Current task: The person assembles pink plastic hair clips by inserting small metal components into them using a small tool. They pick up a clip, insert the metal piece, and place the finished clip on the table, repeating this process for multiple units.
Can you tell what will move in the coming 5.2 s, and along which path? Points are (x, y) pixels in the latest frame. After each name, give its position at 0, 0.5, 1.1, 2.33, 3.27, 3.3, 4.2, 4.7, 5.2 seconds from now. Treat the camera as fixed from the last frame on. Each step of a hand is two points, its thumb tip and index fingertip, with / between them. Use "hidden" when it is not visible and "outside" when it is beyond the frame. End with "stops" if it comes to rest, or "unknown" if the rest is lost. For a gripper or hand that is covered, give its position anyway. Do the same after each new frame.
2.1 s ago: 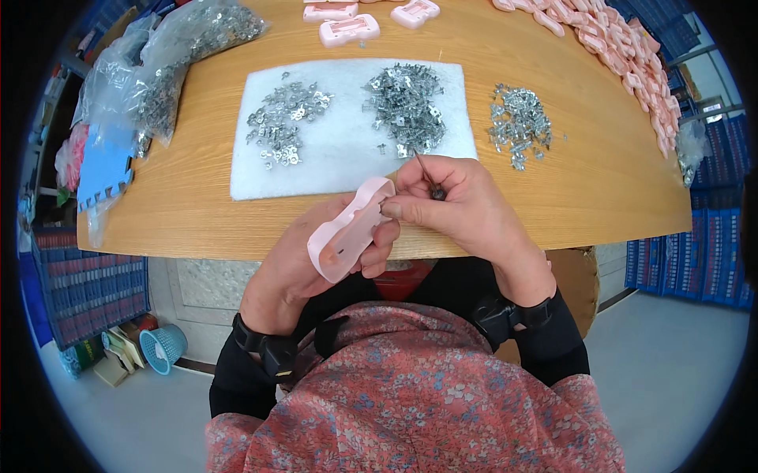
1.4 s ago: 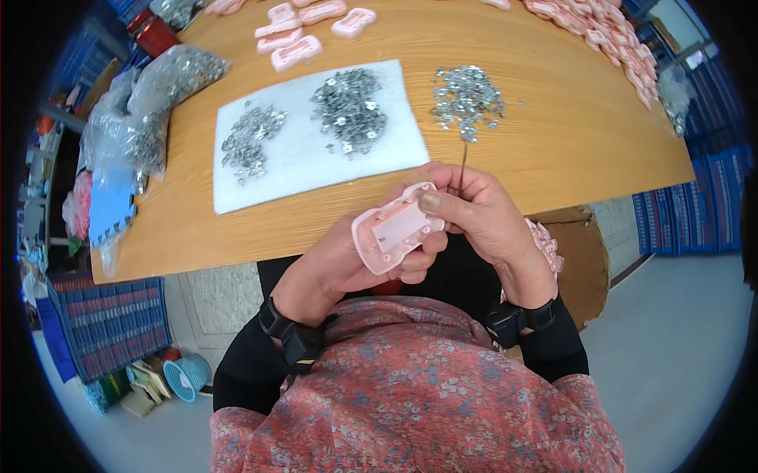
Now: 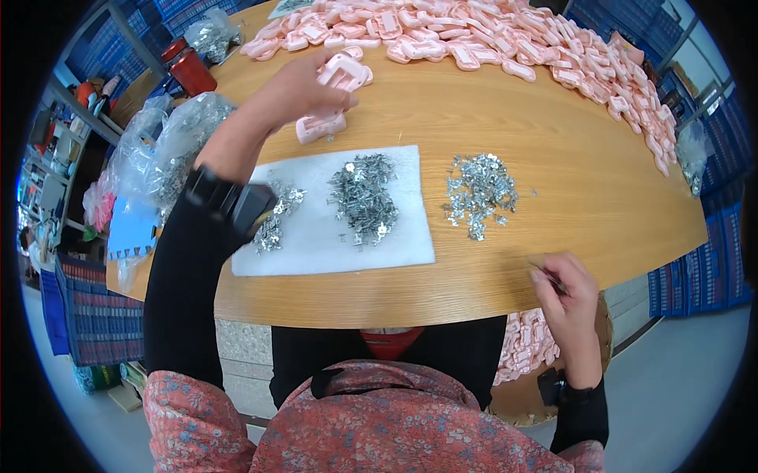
pink plastic shell: (342, 74) (288, 276) (280, 250) (350, 289) (375, 287) (378, 293) (383, 294) (384, 296) (389, 303)
small screwdriver: (551, 278) (339, 140) (337, 150) (419, 260) (435, 279) (437, 283) (446, 276) (412, 277) (437, 280)
small metal contact plate: hidden hidden hidden (377, 266) (413, 306) (415, 311) (411, 282) (396, 277) (400, 284)
left hand: (352, 100)/(344, 73) (296, 280)/(308, 236) (298, 243)/(298, 208) (326, 239)/(380, 244) (324, 234)/(367, 223) (325, 235)/(366, 226) (367, 256)/(409, 260) (372, 256)/(411, 277) (380, 270)/(411, 264)
right hand: (536, 274)/(541, 265) (350, 142)/(342, 134) (324, 181)/(342, 177) (388, 270)/(391, 264) (414, 304)/(409, 303) (419, 308)/(414, 306) (417, 284)/(419, 272) (405, 279)/(412, 274) (407, 280)/(409, 277)

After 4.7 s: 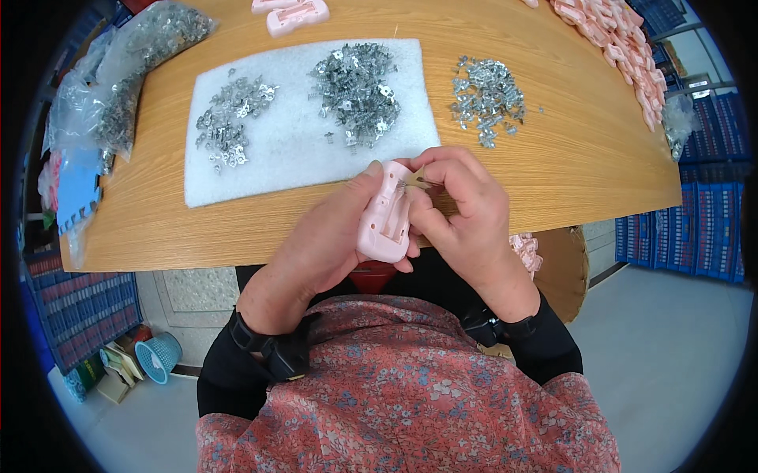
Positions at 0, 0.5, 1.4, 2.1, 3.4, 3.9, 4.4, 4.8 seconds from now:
pink plastic shell: (386, 212) (395, 220) (359, 222) (384, 222) (344, 243) (325, 240) (326, 205) (346, 197)
small screwdriver: (424, 186) (456, 191) (442, 191) hidden (377, 146) (413, 137) (435, 156) (403, 184)
small metal contact plate: hidden hidden hidden hidden hidden hidden (386, 166) (377, 192)
left hand: (370, 160)/(418, 188) (385, 176)/(417, 171) (364, 182)/(407, 191) (389, 184)/(403, 156) (320, 189)/(382, 194) (296, 189)/(363, 191) (339, 179)/(350, 150) (370, 195)/(376, 147)
right hand: (415, 189)/(424, 182) (420, 190)/(417, 186) (403, 203)/(399, 182) (426, 218)/(423, 193) (382, 151)/(378, 133) (393, 143)/(396, 128) (404, 175)/(407, 159) (400, 192)/(398, 178)

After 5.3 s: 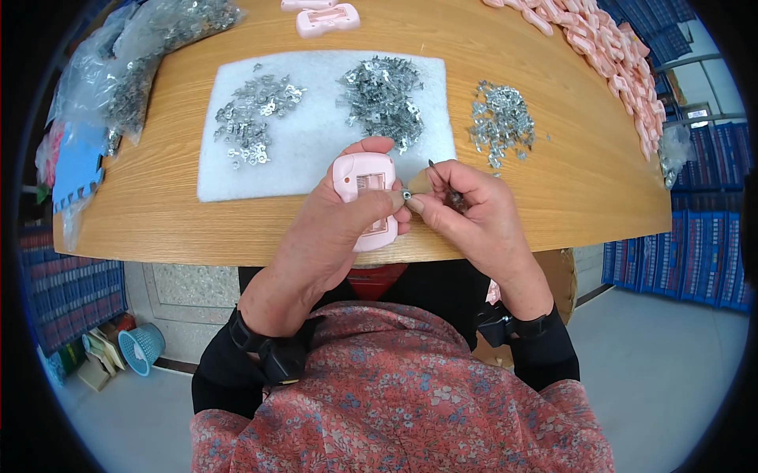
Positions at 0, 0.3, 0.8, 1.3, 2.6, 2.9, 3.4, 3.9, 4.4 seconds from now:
pink plastic shell: (366, 200) (370, 202) (377, 199) (315, 233) (262, 243) (268, 238) (284, 233) (292, 229) (291, 198)
small screwdriver: (445, 184) (441, 174) (435, 163) (439, 142) (297, 141) (312, 150) (301, 224) (344, 197) (320, 214)
small metal contact plate: hidden hidden hidden hidden hidden (274, 187) (279, 214) (297, 206) (294, 183)
left hand: (393, 197)/(389, 146) (401, 199)/(395, 153) (407, 198)/(397, 153) (341, 221)/(341, 184) (222, 201)/(277, 185) (226, 195)/(284, 181) (242, 186)/(302, 178) (249, 180)/(307, 167) (270, 139)/(321, 147)
right hand: (419, 205)/(427, 195) (416, 198)/(410, 197) (412, 188)/(415, 197) (416, 159)/(422, 154) (311, 152)/(313, 141) (285, 188)/(296, 181) (303, 213)/(288, 197) (319, 205)/(316, 192) (326, 195)/(305, 184)

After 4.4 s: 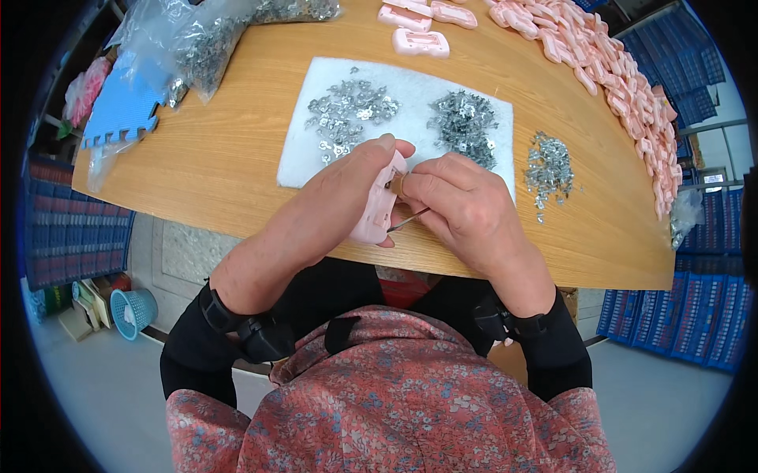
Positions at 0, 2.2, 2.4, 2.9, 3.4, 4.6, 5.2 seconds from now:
pink plastic shell: (379, 199) (363, 201) (366, 198) (385, 218) (367, 216) (520, 259) (501, 261)
small screwdriver: (410, 219) (422, 184) (400, 201) (450, 162) (463, 172) (547, 289) (553, 220)
small metal contact plate: (391, 186) (376, 173) (378, 173) hidden hidden hidden hidden
left hand: (378, 140)/(412, 159) (339, 144)/(395, 165) (340, 141)/(395, 149) (379, 185)/(393, 162) (380, 186)/(400, 184) (505, 251)/(514, 232) (522, 225)/(519, 241)
right hand: (416, 203)/(405, 189) (390, 179)/(400, 174) (396, 194)/(397, 176) (405, 178)/(405, 175) (416, 180)/(414, 171) (525, 279)/(550, 254) (550, 224)/(554, 219)

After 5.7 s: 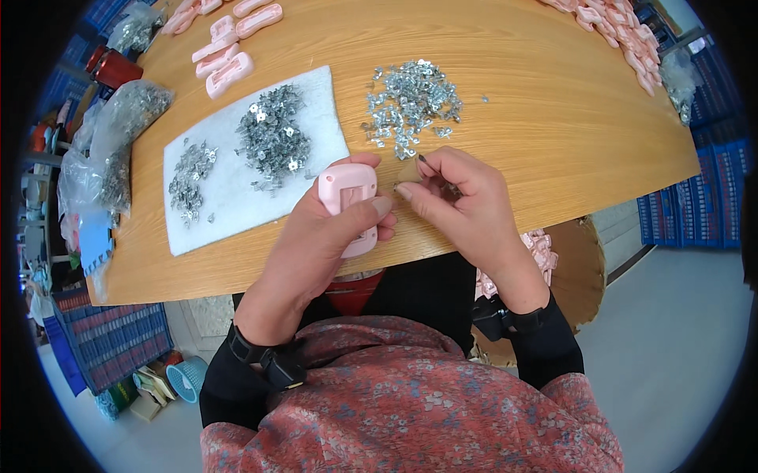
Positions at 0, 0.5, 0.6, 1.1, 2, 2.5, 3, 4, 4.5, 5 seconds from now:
pink plastic shell: (351, 208) (348, 210) (348, 209) (354, 198) (370, 233) (389, 242) (398, 241) (406, 235) (353, 220) (363, 229)
small screwdriver: (439, 179) (410, 200) (411, 204) (427, 189) (383, 236) hidden hidden (465, 218) (435, 222) (437, 260)
small metal contact plate: (397, 185) (383, 202) (382, 204) (391, 208) (378, 216) (386, 218) hidden hidden hidden hidden
left hand: (383, 203)/(378, 166) (376, 201)/(374, 164) (376, 203)/(372, 165) (379, 212)/(376, 166) (342, 175)/(393, 188) (362, 190)/(399, 201) (389, 220)/(395, 191) (387, 208)/(397, 181) (360, 181)/(397, 190) (376, 195)/(421, 189)
right hand: (410, 192)/(422, 182) (395, 207)/(408, 194) (395, 205)/(406, 193) (409, 210)/(421, 207) (396, 226)/(396, 211) (397, 212)/(397, 207) (413, 210)/(413, 207) (428, 216)/(425, 195) (411, 221)/(405, 201) (422, 244)/(412, 231)

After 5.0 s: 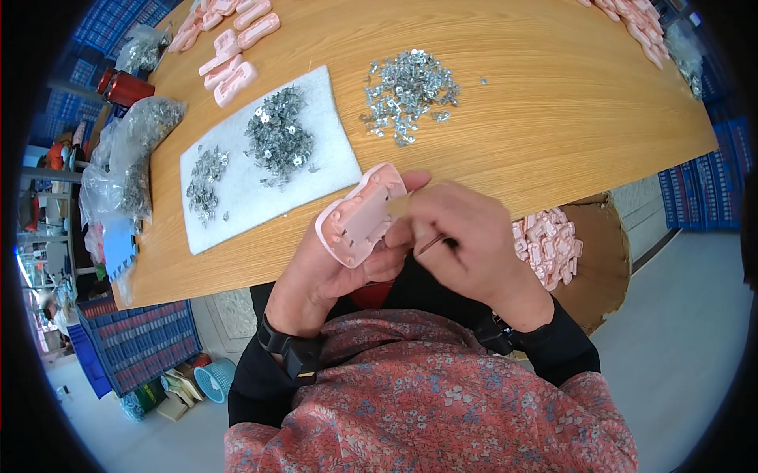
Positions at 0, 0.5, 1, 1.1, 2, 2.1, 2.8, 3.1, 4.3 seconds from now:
pink plastic shell: (361, 215) (529, 249) hidden hidden hidden hidden hidden hidden hidden
pink plastic shell: (258, 31) (258, 31) (259, 29) (263, 29) (231, 118) (233, 139) (244, 173) (273, 197) (294, 204)
small screwdriver: (435, 241) (533, 252) (572, 256) (577, 256) (431, 149) (427, 149) (394, 152) (373, 153) (363, 161)
left hand: (370, 181)/(418, 174) (451, 215)/(463, 205) (262, 38)/(261, 26) (263, 33)/(261, 16) (211, 73)/(261, 74) (206, 98)/(254, 93) (228, 149)/(258, 123) (305, 197)/(302, 146) (310, 181)/(317, 150)
right hand: (419, 226)/(406, 213) (548, 242)/(543, 218) (566, 250)/(564, 243) (571, 250)/(568, 245) (418, 153)/(422, 136) (418, 147)/(421, 134) (403, 147)/(405, 146) (345, 181)/(347, 185) (333, 184)/(337, 181)

